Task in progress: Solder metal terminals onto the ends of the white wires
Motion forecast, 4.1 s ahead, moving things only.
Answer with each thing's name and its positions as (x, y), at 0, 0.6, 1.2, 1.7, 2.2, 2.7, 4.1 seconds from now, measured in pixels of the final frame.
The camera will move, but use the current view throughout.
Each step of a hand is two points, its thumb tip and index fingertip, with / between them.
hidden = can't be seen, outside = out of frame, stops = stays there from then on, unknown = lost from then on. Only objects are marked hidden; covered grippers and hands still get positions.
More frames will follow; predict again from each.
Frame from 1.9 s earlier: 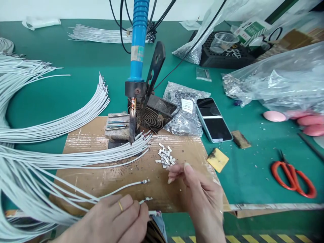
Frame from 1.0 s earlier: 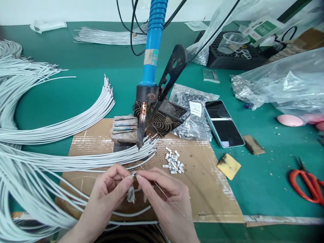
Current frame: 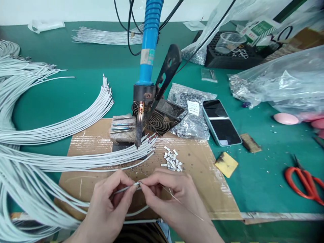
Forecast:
thin solder wire: (181, 203) (167, 197) (234, 207) (213, 204) (186, 198) (177, 203) (181, 200)
white wire: (123, 190) (121, 192) (118, 187) (117, 184) (120, 185) (122, 187) (124, 187)
small metal terminal: hidden hidden hidden (180, 162) (151, 182) (141, 184) (143, 180)
left hand: (137, 182)/(134, 196) (145, 181)/(132, 188) (137, 178)/(129, 181) (136, 174)/(130, 178) (139, 176)/(133, 180) (138, 178)/(134, 183) (140, 181)/(137, 187)
right hand: (144, 184)/(138, 195) (145, 181)/(143, 191) (192, 165)/(191, 170) (184, 165)/(184, 165) (151, 176)/(148, 175) (140, 178)/(136, 182) (145, 175)/(142, 177)

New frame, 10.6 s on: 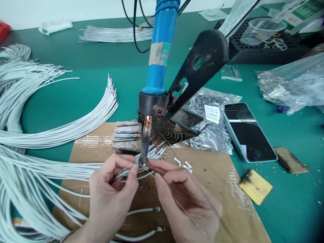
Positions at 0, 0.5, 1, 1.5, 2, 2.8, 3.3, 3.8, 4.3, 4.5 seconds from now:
thin solder wire: (181, 205) (181, 205) (181, 206) (182, 206) (182, 207) (181, 207) (180, 208) (181, 209) (181, 210) (183, 211)
right hand: (156, 174)/(159, 188) (155, 174)/(157, 186) (154, 174)/(157, 187) (155, 172)/(157, 185) (154, 174)/(157, 185) (152, 173)/(154, 183) (151, 173)/(151, 182) (151, 173)/(152, 180) (152, 174)/(153, 184) (157, 174)/(158, 181)

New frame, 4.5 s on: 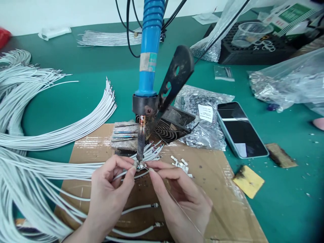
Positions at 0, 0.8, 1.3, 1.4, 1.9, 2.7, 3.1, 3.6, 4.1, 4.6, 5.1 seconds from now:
yellow cleaning sponge: (248, 181) (248, 184) (180, 177) (152, 171) (136, 176) (137, 176) (243, 184) (253, 184) stops
thin solder wire: (177, 204) outside (235, 230) (212, 220) (175, 200) (176, 207) (178, 212) (180, 219) (182, 226) (186, 232) (192, 234)
white wire: (120, 175) outside outside outside hidden hidden hidden hidden hidden hidden hidden
white wire: hidden hidden (124, 181) (124, 181) hidden hidden (124, 180) (75, 213) (64, 212) (67, 212) (67, 217)
bunch of white wires with terminals: (77, 213) (82, 239) outside outside stops
small metal terminal: (142, 166) outside hidden hidden hidden hidden hidden hidden hidden hidden hidden
left hand: (134, 167)/(134, 173) outside (128, 234)/(130, 239) (120, 188)/(123, 184) (127, 174)/(131, 172) (133, 171)/(140, 169) (113, 184)/(118, 179) outside (140, 195)/(139, 210) (144, 196)/(136, 208) (146, 199)/(134, 217)
right hand: (154, 171)/(155, 177) (249, 175)/(260, 181) (187, 175)/(196, 172) (160, 169)/(166, 166) (147, 172)/(146, 170) (149, 171)/(143, 168) (247, 183)/(253, 175) unknown

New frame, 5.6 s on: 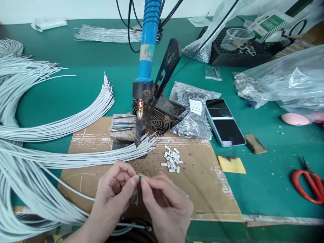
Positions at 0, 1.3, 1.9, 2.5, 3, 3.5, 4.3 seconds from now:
thin solder wire: (170, 184) (212, 211) (181, 192) (179, 193) (167, 180) (165, 182) (167, 175)
white wire: (73, 190) (73, 193) (72, 190) (76, 188) (77, 188) (76, 183) (79, 176)
small metal terminal: (172, 171) (172, 172) (147, 172) (143, 173) (146, 167) (140, 154) (139, 147)
left hand: (139, 173)/(136, 184) (139, 171)/(132, 175) (141, 175)/(135, 178) (142, 175)/(137, 180) (141, 169)/(137, 173) (136, 157)/(132, 162) (135, 148)/(133, 152)
right hand: (141, 179)/(136, 184) (178, 173)/(180, 177) (148, 170)/(147, 173) (144, 171)/(141, 174) (166, 168)/(155, 156) (156, 163)/(155, 175) (148, 155)/(152, 165)

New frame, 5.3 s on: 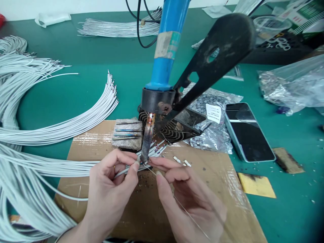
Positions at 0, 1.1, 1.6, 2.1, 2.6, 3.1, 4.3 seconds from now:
right hand: (157, 173)/(162, 187) (155, 173)/(158, 186) (154, 173)/(158, 185) (155, 172)/(158, 185) (154, 173)/(158, 186) (154, 172)/(157, 184) (152, 171)/(155, 183)

